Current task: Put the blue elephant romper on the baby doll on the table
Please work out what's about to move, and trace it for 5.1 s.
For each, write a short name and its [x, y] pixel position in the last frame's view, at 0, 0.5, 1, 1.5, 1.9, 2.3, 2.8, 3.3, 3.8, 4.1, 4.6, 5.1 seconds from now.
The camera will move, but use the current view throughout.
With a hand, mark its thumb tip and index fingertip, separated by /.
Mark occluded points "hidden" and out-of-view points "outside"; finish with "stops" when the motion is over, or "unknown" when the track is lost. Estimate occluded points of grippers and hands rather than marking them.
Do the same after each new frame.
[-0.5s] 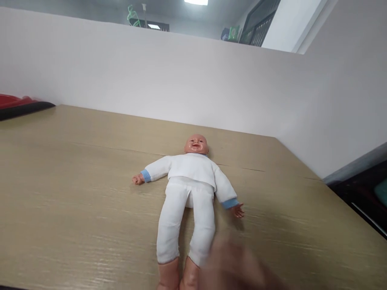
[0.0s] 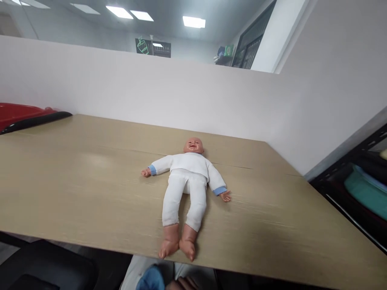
blue elephant romper: hidden outside outside [243, 283] outside [207, 279] [188, 253] [179, 273] [182, 272] [181, 259] [185, 281] [177, 261]

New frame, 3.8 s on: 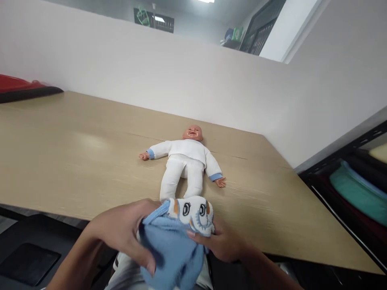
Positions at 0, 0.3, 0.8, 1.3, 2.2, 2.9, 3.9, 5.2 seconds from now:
blue elephant romper: [177, 242] [176, 231] [179, 249] [172, 234] [176, 223] [186, 221] [183, 204] [194, 221]
left hand: [160, 268]/[173, 234] [169, 228]/[180, 219] [171, 229]/[174, 226] [156, 222]/[158, 226] [157, 210]/[163, 196] [163, 201]/[160, 195] [171, 175]/[170, 179] [193, 208]/[197, 199]
right hand: [182, 245]/[180, 238] [183, 284]/[161, 244] [173, 251]/[169, 230] [179, 234]/[168, 222] [183, 212]/[173, 196] [184, 213]/[173, 191] [196, 192]/[191, 178] [205, 236]/[195, 216]

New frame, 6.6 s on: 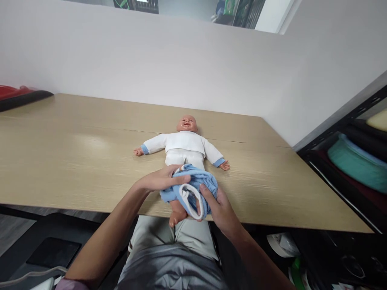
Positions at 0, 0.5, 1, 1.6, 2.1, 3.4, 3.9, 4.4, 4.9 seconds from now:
blue elephant romper: [190, 189] [201, 201] [203, 206] [196, 189] [194, 187] [192, 183] [190, 179] [193, 174] [192, 170]
left hand: [195, 184]/[194, 179] [195, 199]/[190, 198] [191, 207]/[196, 193] [189, 186]/[195, 174] [182, 185]/[191, 174] [184, 178]/[193, 168] [186, 175]/[187, 178] [186, 176]/[191, 173] unknown
right hand: [201, 184]/[196, 183] [201, 199]/[202, 190] [205, 208]/[210, 199] [201, 195]/[205, 183] [199, 195]/[203, 185] [196, 199]/[198, 188] [201, 192]/[198, 182] [201, 181]/[202, 172] [202, 176]/[202, 168]

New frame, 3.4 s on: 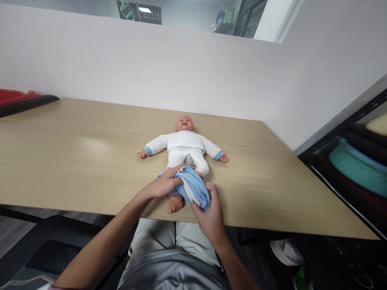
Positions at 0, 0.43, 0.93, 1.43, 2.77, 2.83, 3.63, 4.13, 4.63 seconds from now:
baby doll in white outfit: [185, 150] [185, 150] [186, 150] [185, 149] [186, 149] [186, 149] [186, 147] [187, 140] [188, 139]
blue elephant romper: [193, 186] [192, 182] [194, 177] [193, 173] [197, 170] [197, 170] [187, 170] [185, 162] [188, 161]
left hand: [185, 181]/[195, 171] [187, 178]/[188, 181] [188, 179]/[192, 176] unknown
right hand: [197, 203]/[200, 191] [203, 195]/[199, 185] [203, 184]/[204, 175] [204, 179]/[204, 172] [202, 178]/[204, 167] [202, 180]/[203, 168] [203, 154]/[205, 154] [199, 147]/[202, 150] [201, 146]/[203, 149]

